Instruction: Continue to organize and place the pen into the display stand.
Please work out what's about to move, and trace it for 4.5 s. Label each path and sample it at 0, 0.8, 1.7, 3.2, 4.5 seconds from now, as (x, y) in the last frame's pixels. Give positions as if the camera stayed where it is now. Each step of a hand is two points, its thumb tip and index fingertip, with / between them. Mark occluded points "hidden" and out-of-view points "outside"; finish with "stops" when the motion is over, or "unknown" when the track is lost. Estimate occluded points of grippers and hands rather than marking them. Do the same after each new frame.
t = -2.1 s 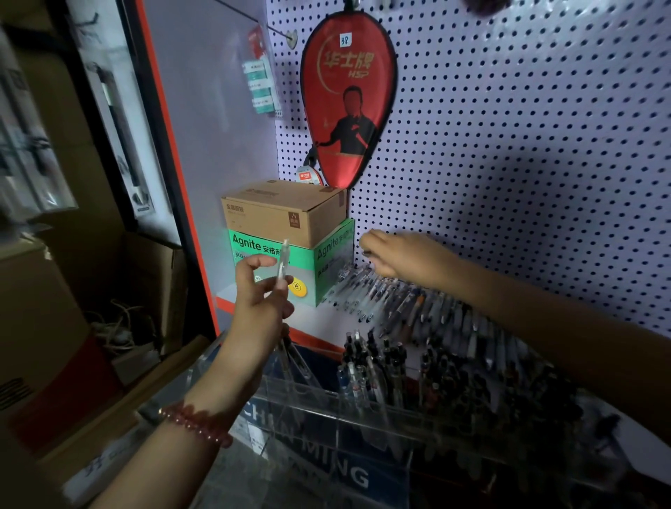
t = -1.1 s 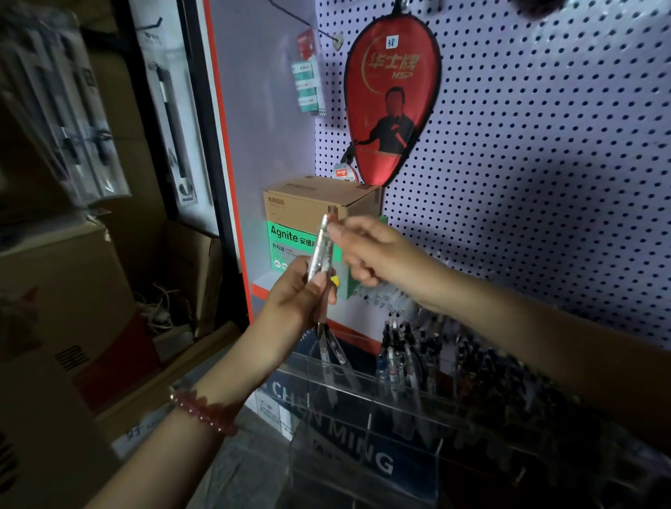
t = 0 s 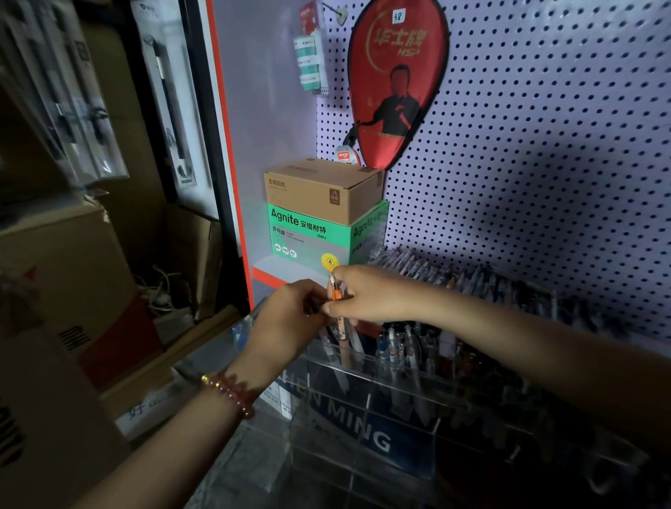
white gel pen: (347, 320) (337, 330) hidden hidden hidden
orange gel pen: (342, 323) (336, 345) (329, 337) stops
frosted pen with dark clicker: hidden hidden hidden (327, 270) (351, 278)
left hand: (327, 313)/(331, 303) (334, 319)/(338, 301) (325, 281)/(323, 301) (328, 258)/(336, 252) (354, 265)/(342, 243)
right hand: (320, 307)/(335, 301) (347, 305)/(337, 301) (402, 281)/(378, 273) (428, 303)/(415, 304) (346, 232)/(340, 236)

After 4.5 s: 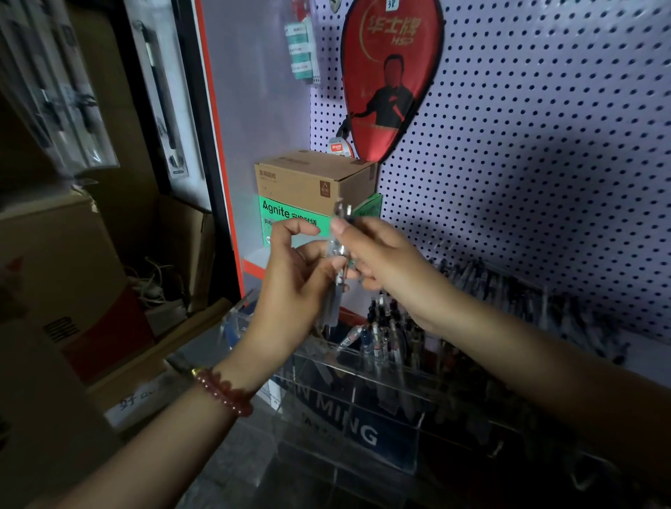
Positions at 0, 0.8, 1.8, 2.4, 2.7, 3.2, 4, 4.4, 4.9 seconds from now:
frosted pen with dark clicker: (334, 271) (348, 269) (322, 324) (323, 311) (332, 321) hidden hidden hidden hidden
clear pen with blue label: (344, 262) (357, 272) (341, 327) hidden hidden hidden hidden hidden hidden
left hand: (338, 258)/(324, 234) (298, 267)/(311, 272) (321, 313)/(315, 281) (325, 314)/(340, 275) (343, 319)/(339, 291) (325, 312)/(341, 302) (330, 249)/(340, 252) (326, 248)/(336, 254) (312, 201)/(340, 200)
right hand: (329, 224)/(324, 228) (326, 250)/(343, 258) (314, 305)/(334, 301) (320, 315)/(326, 313) (353, 284)/(349, 285) (420, 268)/(414, 272) (401, 269)/(364, 264) (389, 262)/(375, 262) (351, 247)/(323, 237)

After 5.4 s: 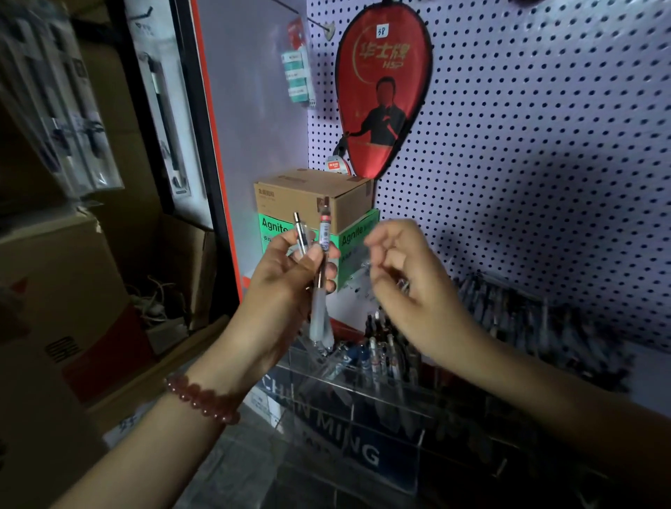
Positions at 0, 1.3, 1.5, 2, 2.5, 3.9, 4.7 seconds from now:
frosted pen with red-striped label: (321, 269) (370, 304) (360, 324) (350, 338) (353, 350) hidden hidden
frosted pen with silver clicker: (313, 278) (364, 306) (354, 325) (347, 334) (346, 335) hidden hidden
left hand: (327, 245)/(323, 235) (318, 329)/(311, 310) (324, 330)/(305, 293) (346, 337)/(340, 299) (340, 327)/(333, 308) (343, 336)/(333, 294) (329, 330)/(319, 299)
right hand: (367, 268)/(359, 240) (354, 262)/(359, 274) (333, 296)/(343, 292) (337, 300)/(332, 303) (338, 299)/(339, 301) (353, 309)/(339, 307) (335, 345)/(337, 331)

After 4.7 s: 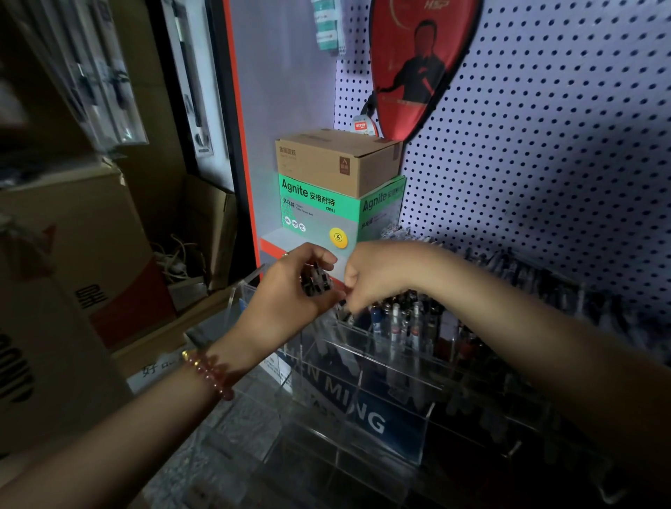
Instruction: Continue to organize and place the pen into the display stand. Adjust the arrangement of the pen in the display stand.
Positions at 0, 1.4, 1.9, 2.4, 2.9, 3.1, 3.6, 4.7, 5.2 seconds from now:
white retractable pen: hidden hidden hidden hidden hidden (382, 215) (313, 236) (301, 244) (315, 224)
clear pen with silver clip: hidden hidden hidden hidden hidden hidden hidden (401, 169) (320, 205)
left hand: (342, 294)/(334, 261) (348, 283)/(341, 255) (339, 278)/(337, 272) (363, 247)/(349, 244) (323, 232)/(337, 230) (315, 219)/(327, 219) (305, 212)/(322, 197) (298, 216)/(315, 213) (331, 227)/(343, 218)
right hand: (347, 308)/(351, 296) (349, 270)/(333, 269) (432, 253)/(429, 261) (422, 260)/(392, 252) (421, 253)/(412, 255) (391, 214)/(391, 213) (335, 252)/(327, 256) (403, 174)/(387, 166) (335, 288)/(317, 297)

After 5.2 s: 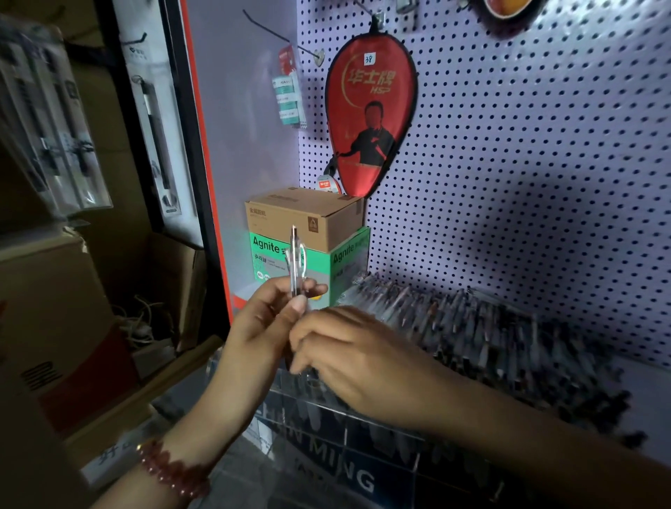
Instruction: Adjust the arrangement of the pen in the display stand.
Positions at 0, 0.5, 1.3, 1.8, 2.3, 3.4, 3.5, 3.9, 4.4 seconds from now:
white retractable pen: (292, 294) (356, 312) (343, 348) (328, 353) hidden hidden hidden hidden hidden
clear pen with silver clip: (296, 276) (347, 289) (341, 328) (317, 347) hidden hidden hidden hidden hidden
left hand: (307, 296)/(317, 285) (341, 312)/(332, 311) (300, 309)/(307, 308) (337, 335)/(331, 319) (328, 310)/(327, 311) (290, 270)/(305, 261) (286, 270)/(300, 262) (288, 271)/(301, 266) (277, 267)/(290, 266)
right hand: (316, 353)/(298, 364) (346, 291)/(338, 303) (332, 328)/(342, 334) (339, 336)/(317, 324) (365, 281)/(344, 276) (350, 271)/(342, 269) (377, 295)/(363, 300) (374, 294)/(368, 292) (297, 307)/(294, 302)

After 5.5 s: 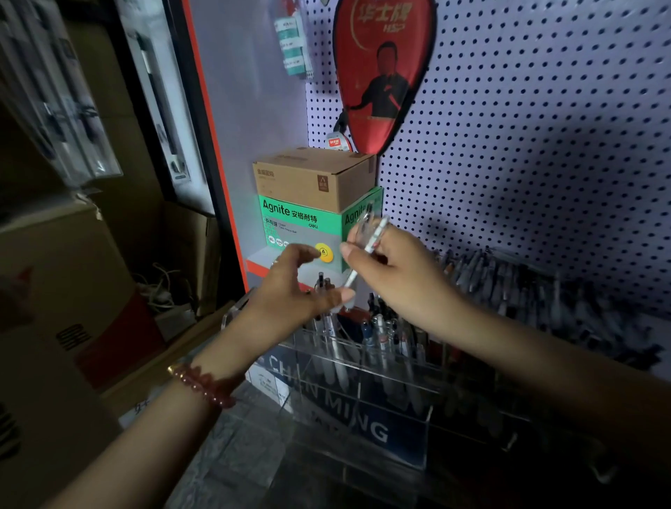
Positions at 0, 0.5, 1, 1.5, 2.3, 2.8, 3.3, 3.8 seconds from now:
translucent grey pen: (358, 241) (338, 320) (332, 327) hidden hidden hidden hidden hidden
white pen with red label: (359, 264) (362, 313) (346, 332) (340, 339) hidden hidden hidden hidden
frosted pen with black ends: hidden hidden hidden hidden hidden (346, 228) (325, 233) (306, 232)
left hand: (349, 286)/(324, 249) (344, 298)/(335, 283) (333, 293)/(334, 281) (343, 297)/(342, 283) (336, 266)/(344, 266) (330, 232)/(341, 198) (322, 229)/(339, 210) (310, 232)/(322, 224)
right hand: (339, 246)/(346, 265) (334, 271)/(345, 289) (333, 297)/(330, 294) (343, 302)/(327, 288) (417, 292)/(411, 287) (350, 244)/(341, 249) (436, 262)/(402, 262) (403, 219)/(400, 226)

